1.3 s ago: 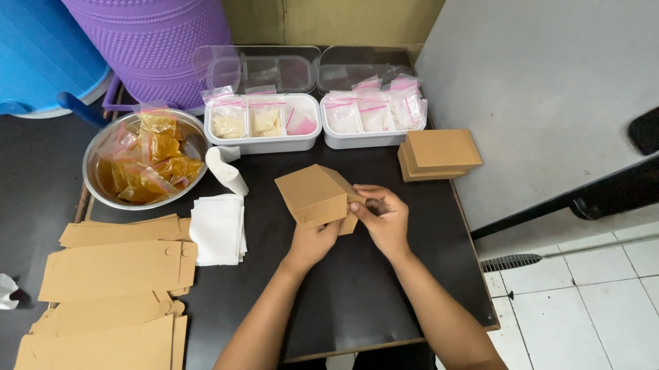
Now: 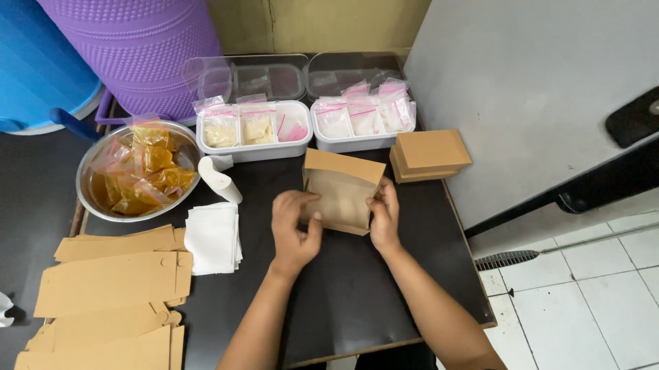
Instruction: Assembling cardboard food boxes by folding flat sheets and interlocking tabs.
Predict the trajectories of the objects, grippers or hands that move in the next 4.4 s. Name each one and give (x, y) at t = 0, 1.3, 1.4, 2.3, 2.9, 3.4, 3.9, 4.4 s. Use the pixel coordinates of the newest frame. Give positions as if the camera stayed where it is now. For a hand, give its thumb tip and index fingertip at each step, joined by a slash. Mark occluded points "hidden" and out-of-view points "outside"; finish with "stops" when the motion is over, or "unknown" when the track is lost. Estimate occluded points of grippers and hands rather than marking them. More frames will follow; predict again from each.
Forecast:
open brown cardboard food box: (341, 192) (313, 208) (315, 196) (312, 158) stops
white paper liner sheet: (212, 238) (212, 238) (212, 238) (212, 238) (212, 238) (212, 238) (205, 231) (300, 196)
left hand: (318, 212)/(318, 195) (273, 182)/(261, 168) (284, 181)/(266, 167) (278, 187)/(261, 175) (214, 256)/(215, 240) (183, 271)/(175, 249) (169, 263)/(154, 247) (276, 207)/(269, 182)
right hand: (369, 196)/(372, 175) (342, 196)/(339, 194) (343, 187)/(339, 187) (366, 156)/(355, 160) (242, 249)/(239, 246) (206, 269)/(205, 254) (213, 250)/(216, 247) (327, 171)/(321, 172)

